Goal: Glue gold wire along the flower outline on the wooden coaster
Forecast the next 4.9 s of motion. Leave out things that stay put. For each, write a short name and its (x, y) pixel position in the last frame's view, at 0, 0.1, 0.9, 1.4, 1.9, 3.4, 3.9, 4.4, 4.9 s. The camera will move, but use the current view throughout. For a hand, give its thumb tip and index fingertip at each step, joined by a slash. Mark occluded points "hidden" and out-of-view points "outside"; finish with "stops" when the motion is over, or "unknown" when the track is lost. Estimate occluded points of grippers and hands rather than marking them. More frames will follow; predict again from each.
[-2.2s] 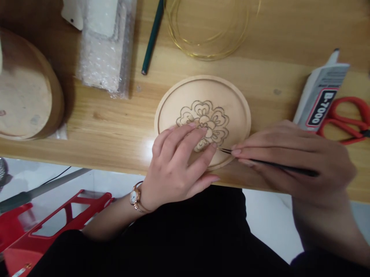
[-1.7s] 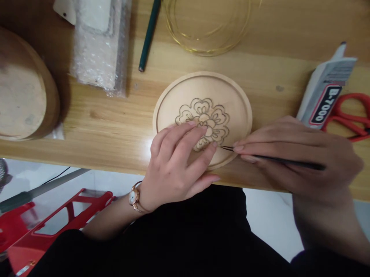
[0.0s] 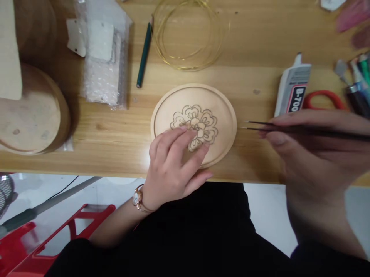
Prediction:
black tweezers: (306, 130) (310, 148) (245, 169) (245, 165) (246, 164) (244, 157) (247, 158) (247, 174) (240, 171)
left hand: (212, 172)/(207, 147) (213, 173)/(209, 147) (213, 174)/(210, 146) (214, 174)/(208, 144) (216, 175)/(208, 138) (214, 173)/(206, 144) stops
right hand: (263, 133)/(274, 120) (255, 143)/(271, 133) (221, 159)/(219, 151) (221, 157)/(219, 149) (221, 157)/(219, 150) (218, 153)/(214, 147) (221, 152)/(219, 147) (221, 159)/(221, 153) (218, 156)/(219, 151)

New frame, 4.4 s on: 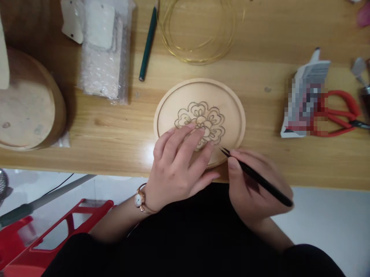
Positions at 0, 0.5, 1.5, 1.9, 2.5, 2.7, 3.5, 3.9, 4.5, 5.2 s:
black tweezers: (257, 177) (249, 174) (247, 175) (244, 177) (243, 177) (246, 176) (260, 173) (244, 161) stops
right hand: (228, 160)/(230, 155) (225, 157)/(227, 152) (222, 158)/(226, 152) (221, 159)/(226, 152) (221, 161)/(224, 154) (223, 161)/(226, 153) (241, 155)/(235, 146) (237, 152)/(223, 145) (237, 152)/(221, 146) (237, 152)/(220, 144)

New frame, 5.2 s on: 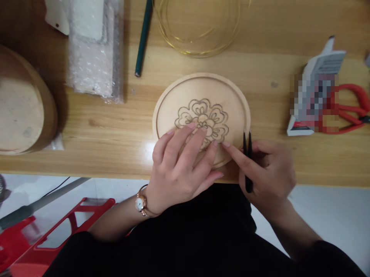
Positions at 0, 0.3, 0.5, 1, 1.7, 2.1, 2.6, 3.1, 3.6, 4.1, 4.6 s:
black tweezers: (248, 162) (248, 162) (247, 161) (282, 174) (270, 158) (263, 160) (265, 161) (267, 156) stops
right hand: (241, 152)/(223, 144) (242, 152)/(223, 142) (242, 153)/(223, 142) (247, 164)/(247, 146) (238, 156)/(232, 157) (237, 157)/(231, 159) (239, 155)/(231, 160) (238, 153)/(231, 158) stops

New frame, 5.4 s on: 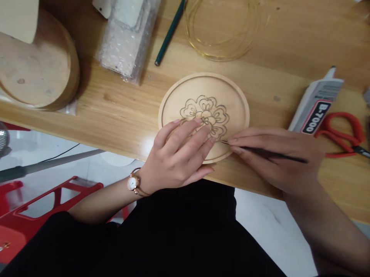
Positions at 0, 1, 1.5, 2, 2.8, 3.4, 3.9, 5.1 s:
black tweezers: (264, 152) (264, 151) (263, 151) (264, 151) (264, 151) (264, 151) (263, 145) (233, 175)
left hand: (215, 171)/(213, 142) (215, 172)/(214, 142) (215, 171)/(214, 142) (215, 171)/(213, 142) (215, 171)/(214, 141) (215, 170)/(214, 141) (215, 170)/(213, 142) (211, 163)/(215, 141)
right hand: (235, 148)/(228, 148) (234, 146)/(226, 146) (235, 147)/(226, 147) (236, 148)/(227, 147) (237, 148)/(229, 148) (235, 148)/(229, 147) (238, 146)/(228, 146) (221, 156)/(226, 150)

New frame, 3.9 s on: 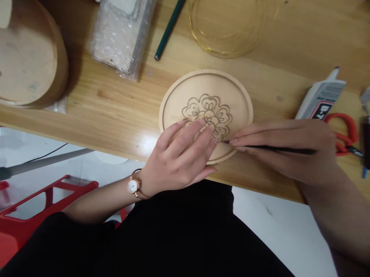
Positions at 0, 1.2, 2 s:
black tweezers: (269, 148) (236, 176) (233, 175)
left hand: (217, 171)/(216, 143) (213, 164)/(218, 143) (213, 165)/(218, 141)
right hand: (242, 148)/(233, 148) (224, 157)/(230, 152) (222, 157)/(226, 150)

